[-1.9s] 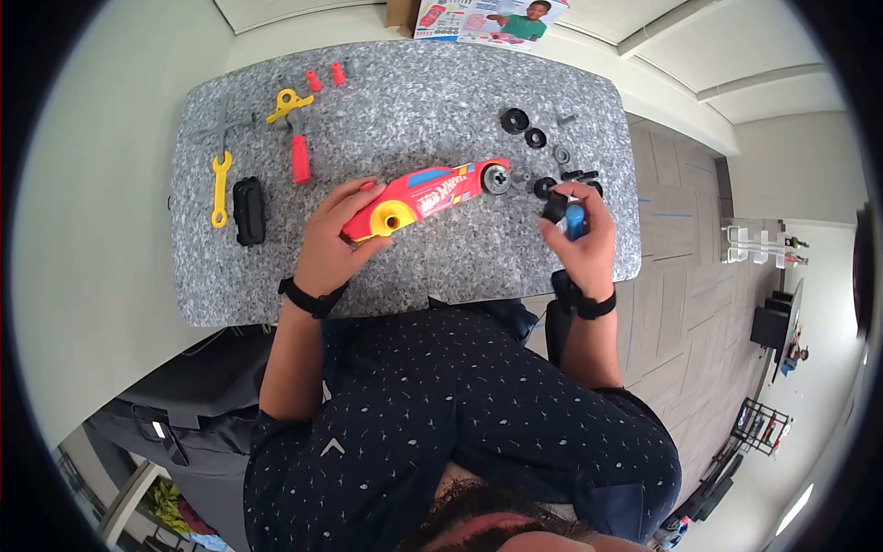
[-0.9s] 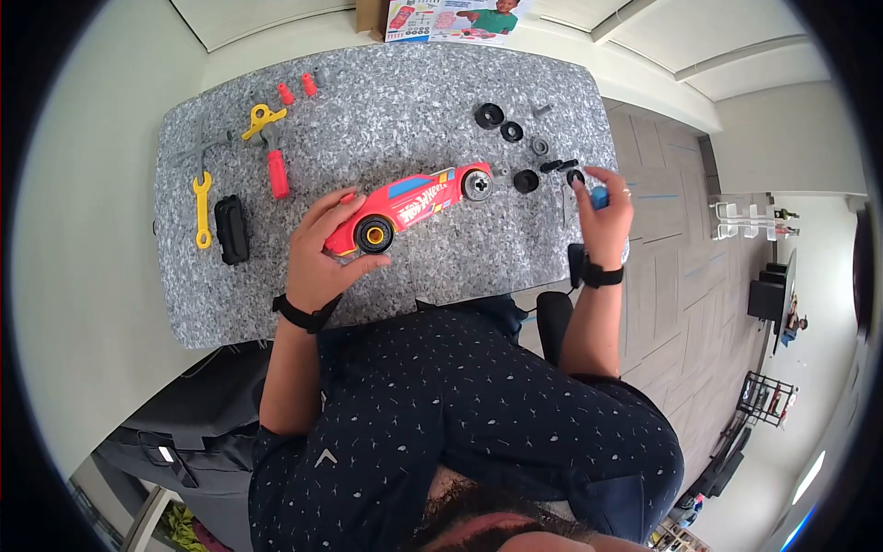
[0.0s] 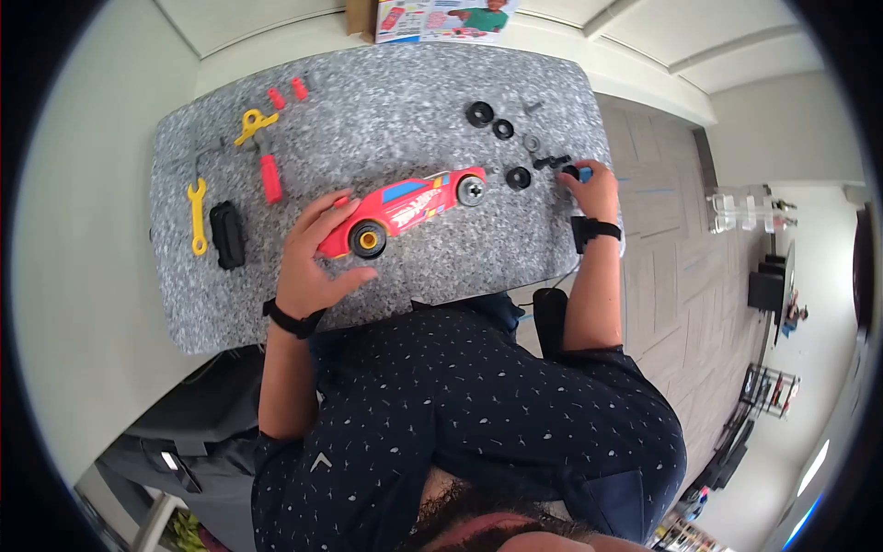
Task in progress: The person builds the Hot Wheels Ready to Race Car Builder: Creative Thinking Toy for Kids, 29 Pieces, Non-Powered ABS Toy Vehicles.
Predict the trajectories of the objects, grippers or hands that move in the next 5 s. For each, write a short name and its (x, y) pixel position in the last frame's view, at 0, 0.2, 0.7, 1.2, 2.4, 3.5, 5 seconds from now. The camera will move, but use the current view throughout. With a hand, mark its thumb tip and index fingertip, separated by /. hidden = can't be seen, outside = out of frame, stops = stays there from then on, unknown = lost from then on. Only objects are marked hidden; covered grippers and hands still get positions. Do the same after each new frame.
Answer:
red toy car: (403, 208) (398, 205) (385, 203) (389, 200) (398, 205) (369, 209) (405, 216)
blue toy screwdriver: (584, 175) (600, 174) (408, 232) (399, 247) (588, 164) (383, 247) (347, 326)
black wheel rim: (570, 174) (583, 171) (361, 244) (351, 241) (362, 238) (354, 244) (364, 246)
black screw: (560, 160) (560, 160) (560, 160) (560, 160) (577, 154) (341, 255) (380, 245)
right hand: (565, 176)/(578, 165) (584, 170)/(592, 161) (384, 243)/(378, 220) (373, 263)/(369, 229) (567, 164)/(578, 140) (398, 248)/(371, 237) (378, 318)/(361, 315)

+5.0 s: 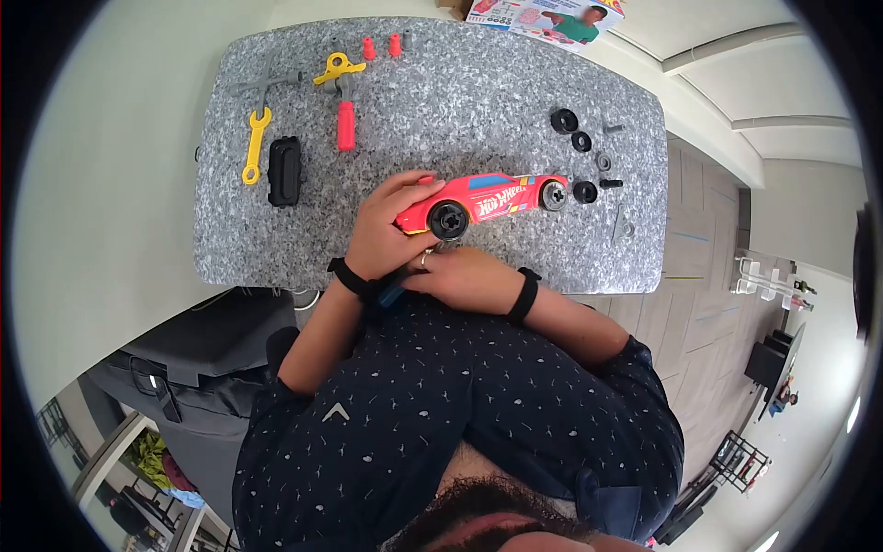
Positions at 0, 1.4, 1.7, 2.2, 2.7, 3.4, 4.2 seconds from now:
red toy car: (483, 200) (492, 209) (417, 211) (487, 198) (420, 210) (487, 205) (463, 181)
blue toy screwdriver: (392, 293) (471, 192) (471, 198) (485, 196) (466, 196) (575, 222) (511, 266)
left hand: (442, 229)/(440, 182) (457, 233)/(446, 183) (445, 218)/(452, 177) (437, 217)/(444, 160) (456, 238)/(457, 182) (419, 209)/(459, 183) (440, 150)/(475, 129)
right hand: (426, 292)/(409, 284) (462, 221)/(457, 159) (453, 230)/(447, 180) (446, 215)/(452, 162) (452, 221)/(444, 186) (554, 210)/(557, 196) (489, 271)/(494, 250)

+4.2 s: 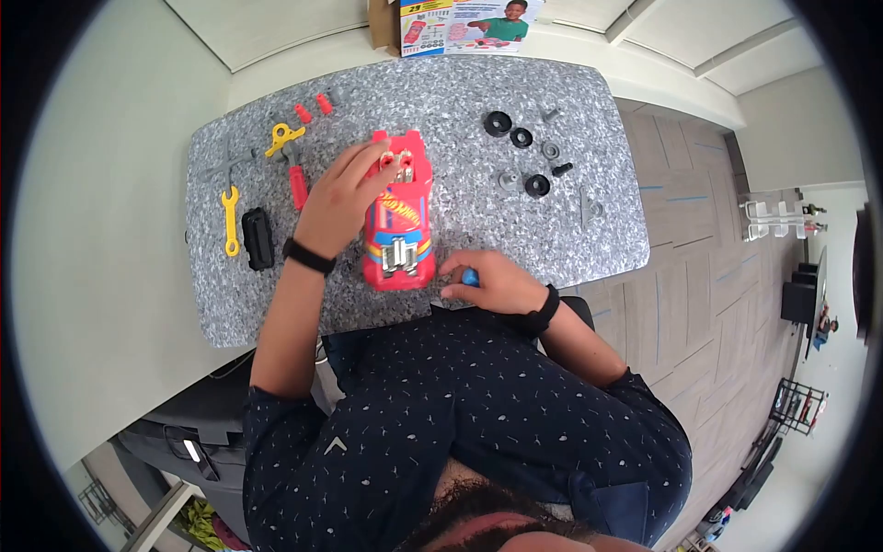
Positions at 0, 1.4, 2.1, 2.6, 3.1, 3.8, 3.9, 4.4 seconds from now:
red toy car: (399, 211) (393, 201) (373, 194) (376, 198) (379, 198) (384, 200) (385, 203) (391, 203)
blue toy screwdriver: (470, 277) (437, 274) (518, 190) (557, 150) (589, 154) (596, 154) (621, 148) (427, 259)
small black tire: (537, 185) (399, 264) (361, 256) (364, 259) (362, 260) (374, 263) (377, 264) (392, 273)
gray wheel rim: (549, 150) (549, 150) (549, 150) (549, 150) (549, 150) (572, 152) (591, 139) (385, 273)
left hand: (370, 189)/(396, 161) (392, 272)/(360, 196) (378, 274)/(349, 207) (389, 276)/(347, 208) (392, 276)/(347, 206) (402, 284)/(354, 202) (404, 285)/(355, 205) (418, 283)/(361, 203)
right hand: (448, 287)/(451, 267) (412, 291)/(390, 256) (514, 151)/(522, 131) (542, 155)/(543, 142) (578, 161)/(566, 145) (581, 151)/(580, 138) (592, 141)/(594, 132) (392, 267)/(394, 251)

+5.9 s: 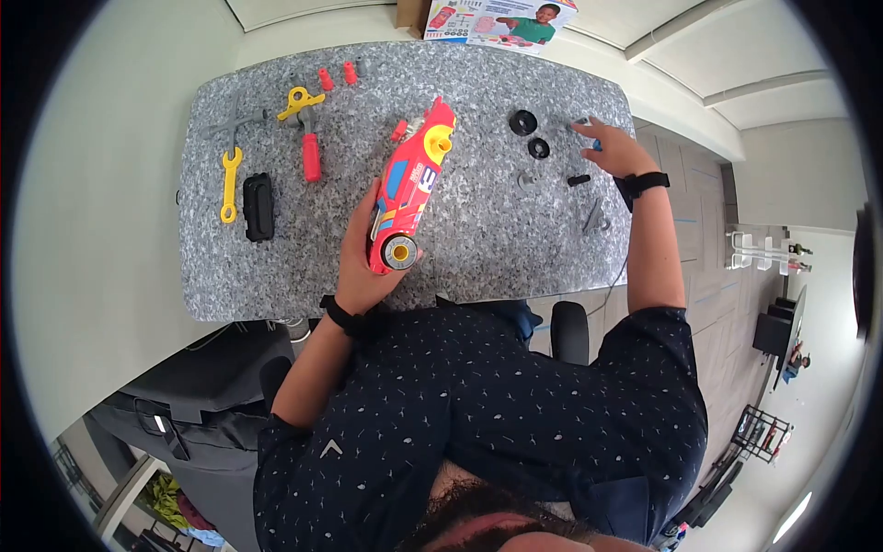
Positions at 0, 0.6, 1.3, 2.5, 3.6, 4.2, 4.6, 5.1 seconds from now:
red toy car: (411, 186) (417, 188) (421, 193) (396, 190) (396, 187) (401, 187) (423, 204) (404, 203)
blue toy screwdriver: (596, 145) (493, 260) (507, 243) (472, 265) (471, 263) (521, 236) (558, 133) (541, 131)
small black tire: (399, 253) (409, 255) (423, 263) hidden hidden (416, 257) (398, 266) (356, 258)
gray wheel rim: (400, 253) (410, 255) (426, 263) hidden hidden (419, 258) (399, 268) (356, 258)
gray screw: (579, 121) (529, 171) (434, 267) (429, 255) (426, 254) (410, 263) (400, 269) (355, 260)
large black tire: (523, 123) (523, 123) (523, 123) (523, 123) (523, 123) (523, 123) (523, 123) (506, 133)
left hand: (421, 253)/(375, 181) (420, 252)/(380, 182) (416, 253)/(386, 183) (393, 246)/(379, 181) (394, 247)/(380, 179) (397, 245)/(377, 178) (405, 264)/(389, 187) (382, 267)/(370, 195)
right hand: (583, 152)/(573, 123) (460, 277)/(432, 265) (525, 237)/(534, 212) (475, 260)/(486, 257) (465, 263)/(468, 255) (505, 244)/(514, 237) (542, 146)/(548, 113) (517, 155)/(514, 114)

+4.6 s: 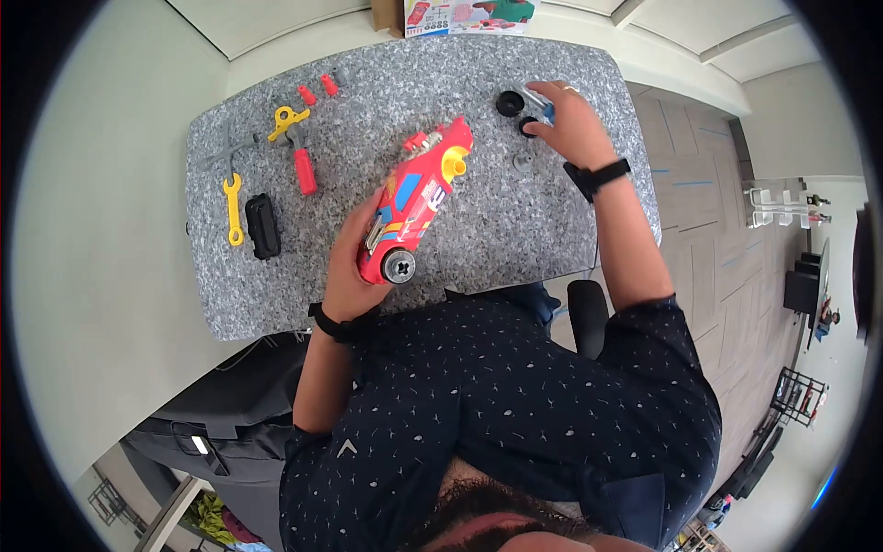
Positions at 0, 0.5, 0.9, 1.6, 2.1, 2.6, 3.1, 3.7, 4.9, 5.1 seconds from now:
red toy car: (414, 200) (397, 202) (401, 210) (403, 207) (400, 208) (400, 208) (393, 207) (392, 202) (423, 199) (421, 199)
blue toy screwdriver: (544, 108) (521, 109) (493, 171) (532, 113) (495, 156) (478, 175) (496, 171) (495, 176) (574, 165) (572, 160)
small black tire: (397, 265) (357, 263) (360, 267) (358, 264) (358, 265) (358, 264) (352, 260) (328, 244) (322, 240) (320, 241)
gray wheel rim: (399, 266) (357, 263) (360, 267) (359, 265) (358, 265) (358, 264) (352, 260) (328, 244) (322, 240) (320, 241)
gray screw: (400, 268) (357, 264) (360, 268) (357, 267) (358, 266) (358, 266) (349, 261) (326, 245) (319, 241) (319, 243)
large black tire: (510, 103) (486, 117) (447, 182) (446, 182) (444, 182) (444, 182) (434, 176) (435, 193) (433, 204) (432, 205)
black wheel rim: (528, 127) (528, 127) (528, 127) (529, 124) (448, 178) (443, 181) (434, 176) (435, 193) (433, 204) (432, 205)
black screw: (574, 152) (574, 152) (574, 152) (574, 152) (574, 152) (574, 152) (574, 152) (574, 152) (585, 150) (544, 151)
left hand: (406, 262)/(378, 190) (383, 268)/(363, 199) (386, 273)/(371, 202) (383, 270)/(371, 201) (383, 269)/(371, 199) (383, 268)/(371, 198) (374, 266)/(359, 209) (343, 259)/(336, 200) (418, 220)/(422, 173) (428, 224)/(422, 174)
right hand: (530, 124)/(530, 90) (501, 137)/(491, 96) (470, 199)/(447, 144) (528, 133)/(527, 113) (454, 174)/(462, 165) (447, 200)/(451, 167) (456, 200)/(455, 149) (461, 199)/(460, 161) (565, 168)/(571, 147) (539, 160)/(537, 139)

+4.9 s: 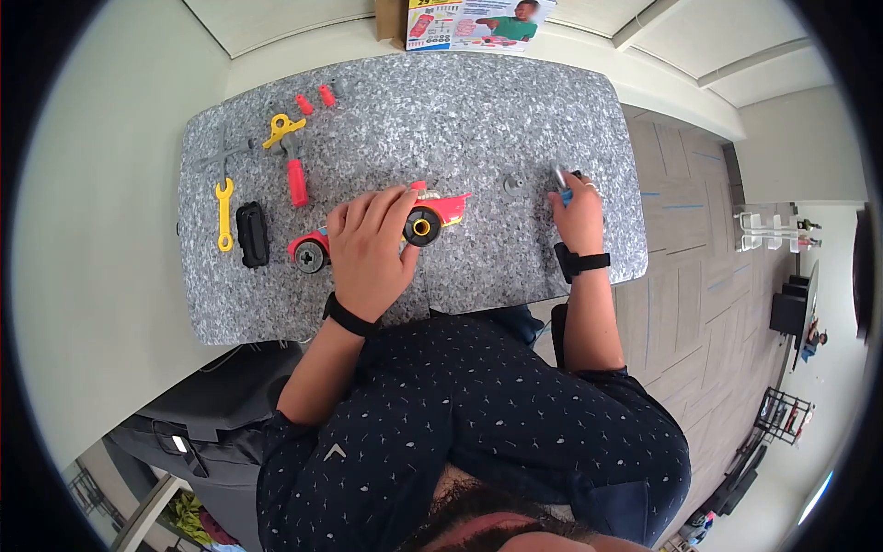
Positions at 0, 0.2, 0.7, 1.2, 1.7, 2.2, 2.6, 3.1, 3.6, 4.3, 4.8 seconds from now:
red toy car: (413, 221) (410, 221) (311, 250) (403, 223) (387, 228) stops
blue toy screwdriver: (564, 190) (563, 188) (459, 216) (502, 198) (436, 217) (426, 199) (431, 203) (436, 205) (459, 206) (410, 205) (426, 200)
black screw: (577, 175) (536, 177) (424, 229) (419, 221) hidden hidden hidden hidden hidden hidden hidden
left hand: (406, 241)/(413, 194) (417, 245)/(413, 196) (437, 252)/(414, 197) (452, 248)/(421, 191) (434, 237)/(415, 212) (423, 233)/(415, 216) (419, 232)/(412, 217) (419, 230)/(422, 206) (423, 230)/(423, 210) (416, 222)/(415, 204) (431, 245)/(420, 212)
right hand: (555, 193)/(563, 172) (530, 186)/(529, 165) (436, 223)/(429, 193) (497, 217)/(490, 178) (424, 230)/(412, 207) (396, 236)/(404, 182) (412, 239)/(412, 186) (427, 202)/(420, 169) (415, 223)/(392, 223) (399, 231)/(376, 180) (412, 227)/(421, 185)

